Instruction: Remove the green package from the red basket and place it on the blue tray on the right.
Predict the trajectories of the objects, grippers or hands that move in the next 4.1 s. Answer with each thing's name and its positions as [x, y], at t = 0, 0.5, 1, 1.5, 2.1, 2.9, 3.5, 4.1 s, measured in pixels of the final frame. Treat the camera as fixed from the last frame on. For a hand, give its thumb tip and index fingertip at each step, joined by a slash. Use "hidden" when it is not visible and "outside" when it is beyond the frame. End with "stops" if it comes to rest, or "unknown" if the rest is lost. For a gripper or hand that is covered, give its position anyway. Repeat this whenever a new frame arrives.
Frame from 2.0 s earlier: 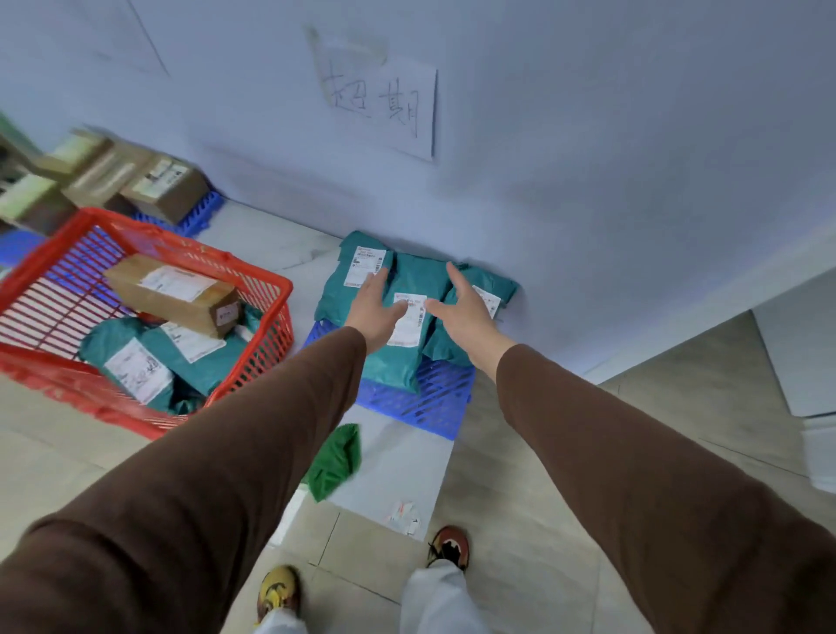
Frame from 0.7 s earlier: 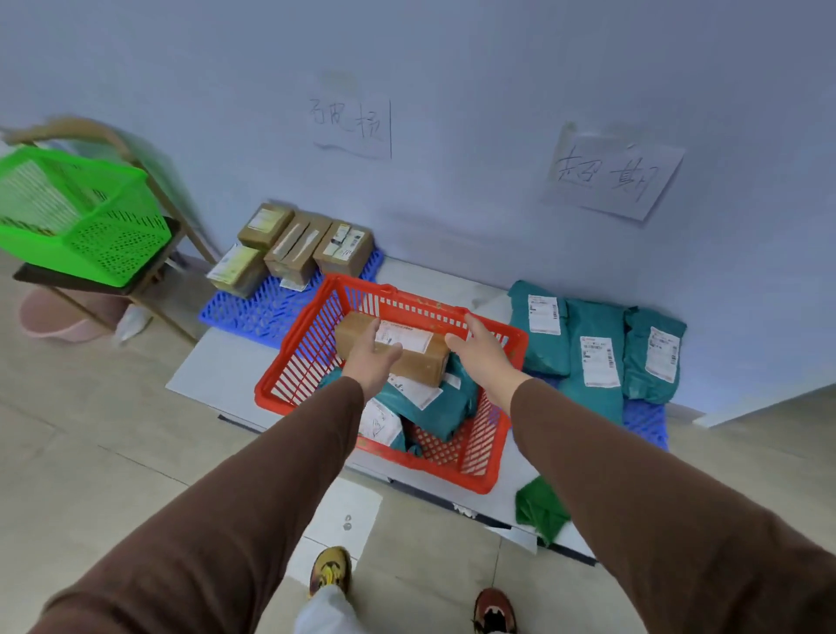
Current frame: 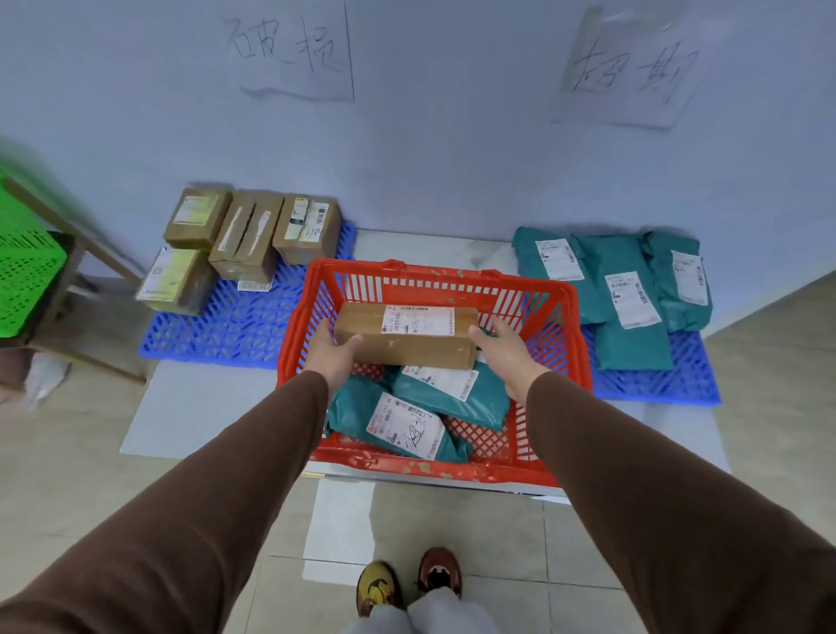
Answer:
long cardboard box: [406, 333] [407, 334] [393, 285] [224, 271] [201, 337] [234, 334] [210, 330] [196, 329]
left hand: [357, 336]/[334, 320] [353, 334]/[342, 336] [304, 298]/[293, 300] [89, 293]/[76, 283] [80, 348]/[73, 337] [139, 333]/[133, 326] [125, 308]/[109, 286] [209, 292]/[201, 257]
right hand: [472, 326]/[486, 315] [466, 331]/[467, 324] [477, 270]/[481, 260] [284, 247]/[295, 240] [223, 336]/[228, 327] [254, 336]/[260, 330] [203, 296]/[239, 282] [252, 296]/[301, 273]

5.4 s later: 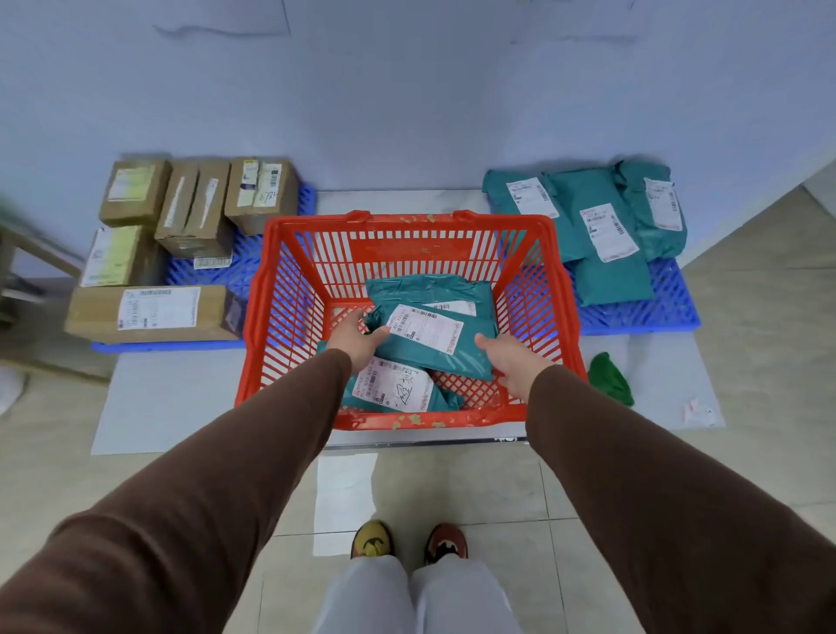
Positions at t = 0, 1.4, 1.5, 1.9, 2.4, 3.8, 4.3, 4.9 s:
teal mailer package: [428, 337] [522, 260] [551, 255] [649, 207] [626, 192] [580, 179] stops
left hand: [386, 324]/[362, 309] [506, 221]/[492, 242] [557, 231]/[549, 261] [682, 209]/[663, 228] [639, 194]/[613, 197] [587, 194]/[551, 188] [593, 154]/[547, 145] [427, 249]/[402, 234]
right hand: [475, 335]/[479, 343] [632, 212]/[624, 193] [663, 199]/[653, 181] [700, 196]/[698, 188] [659, 202]/[651, 193] [615, 191]/[623, 175] [613, 139]/[614, 128] [490, 231]/[499, 224]

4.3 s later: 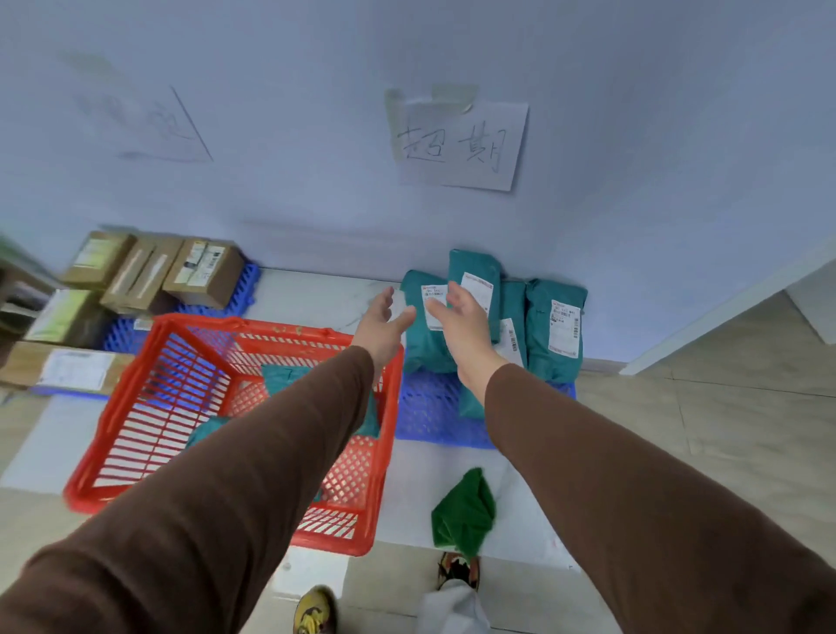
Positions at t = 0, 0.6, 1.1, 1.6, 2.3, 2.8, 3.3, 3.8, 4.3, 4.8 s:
teal mailer package: [290, 380] [290, 380] [296, 408] [318, 404] [257, 388] [382, 405] [489, 363] [548, 330] [541, 309] [535, 309]
left hand: [412, 309]/[390, 289] [242, 378]/[241, 354] [247, 395]/[240, 380] [287, 398]/[284, 391] [215, 378]/[223, 361] [331, 353]/[326, 338] [488, 405]/[465, 373] [548, 363]/[507, 331] [532, 343]/[507, 309] [532, 341]/[497, 318]
right hand: [428, 300]/[450, 282] [302, 369]/[331, 355] [339, 403]/[346, 395] [351, 399]/[366, 392] [282, 381]/[327, 363] [421, 410]/[426, 404] [523, 378]/[519, 375] [566, 348]/[568, 344] [551, 334]/[563, 314] [555, 337]/[571, 313]

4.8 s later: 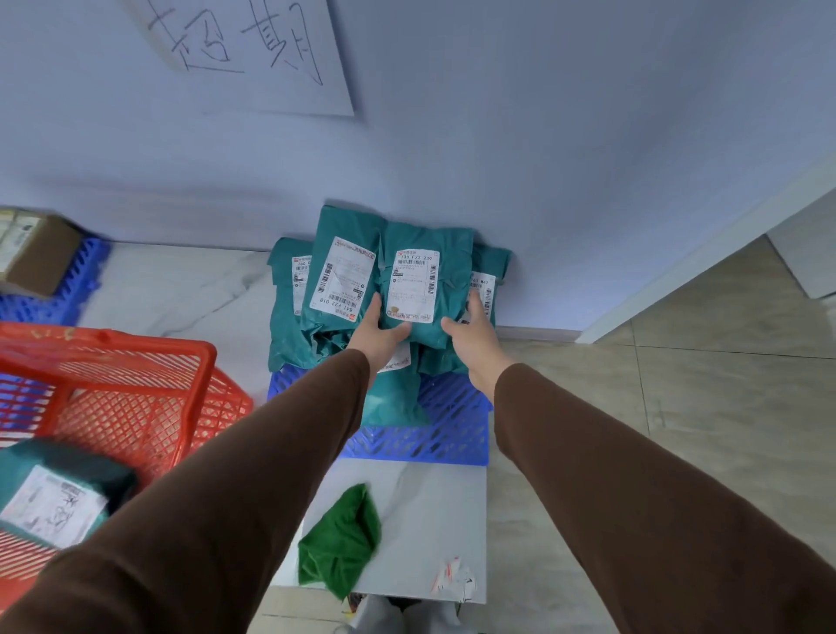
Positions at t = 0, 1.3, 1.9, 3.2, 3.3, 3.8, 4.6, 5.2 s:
teal mailer package: [425, 282] [448, 276] stops
teal package with handwritten label: [55, 497] [55, 497] [55, 497] outside outside outside outside [156, 319]
left hand: [412, 327]/[377, 297] outside outside outside outside outside outside [92, 351]/[117, 320]
right hand: [444, 320]/[472, 286] outside/[33, 397] outside/[4, 455] outside/[20, 511] outside outside outside [117, 351]/[153, 338]

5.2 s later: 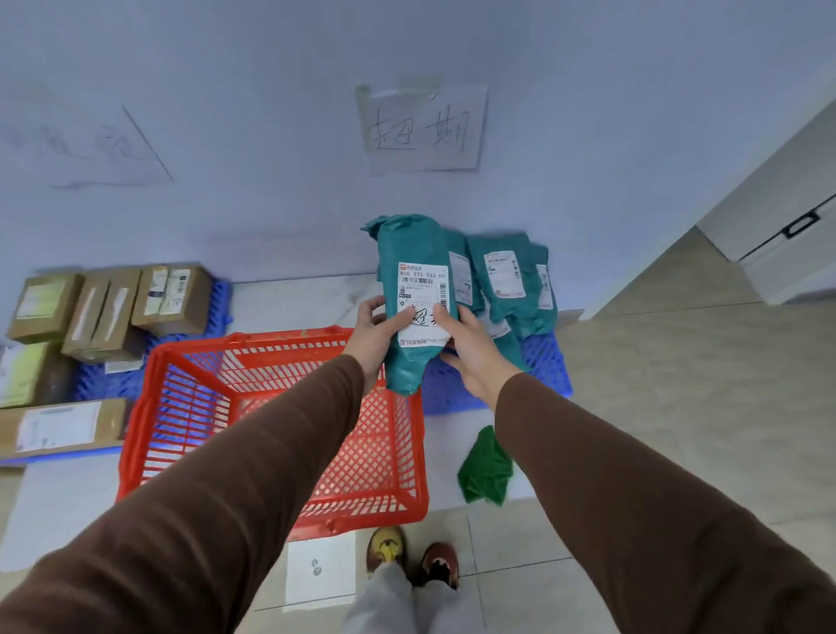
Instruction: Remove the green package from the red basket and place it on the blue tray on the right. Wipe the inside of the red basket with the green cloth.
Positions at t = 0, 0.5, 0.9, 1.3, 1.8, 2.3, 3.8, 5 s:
teal package with handwritten label: [417, 298] [468, 276] [480, 263] [478, 264] [483, 264] stops
green cloth: [485, 467] [485, 467] [485, 467] [485, 467] [485, 467] [485, 467] [509, 463] [290, 404]
left hand: [414, 312]/[395, 301] [470, 290]/[455, 276] [488, 278]/[475, 265] [484, 279]/[474, 263] [490, 277]/[462, 270] [487, 311]/[463, 294] [498, 449]/[499, 441] [215, 438]/[224, 414]
right hand: [431, 309]/[429, 305] [491, 281]/[487, 278] [508, 272]/[501, 268] [502, 275]/[495, 272] [508, 269]/[508, 262] [512, 295]/[515, 283] [510, 442]/[515, 447] [282, 388]/[300, 356]

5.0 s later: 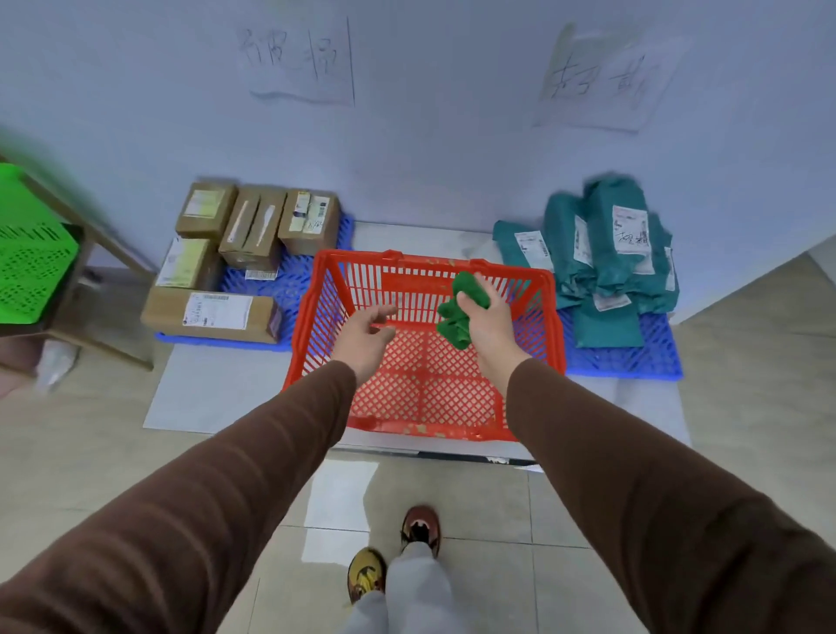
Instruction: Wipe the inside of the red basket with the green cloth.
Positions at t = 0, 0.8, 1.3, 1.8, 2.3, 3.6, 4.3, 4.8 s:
green cloth: [461, 311] [447, 270] [399, 279] [402, 336] [394, 395] [433, 421] [452, 371] [437, 421]
left hand: [389, 329]/[395, 311] [328, 310]/[307, 282] [329, 311]/[311, 282] [322, 322]/[301, 283] [329, 392]/[308, 344] [351, 407]/[343, 404] stops
right hand: [455, 295]/[469, 272] [453, 264]/[457, 243] [403, 284]/[397, 260] [407, 327]/[402, 309] [387, 386]/[392, 391] [452, 429]/[437, 426] [472, 362]/[473, 364] [434, 432]/[439, 428]

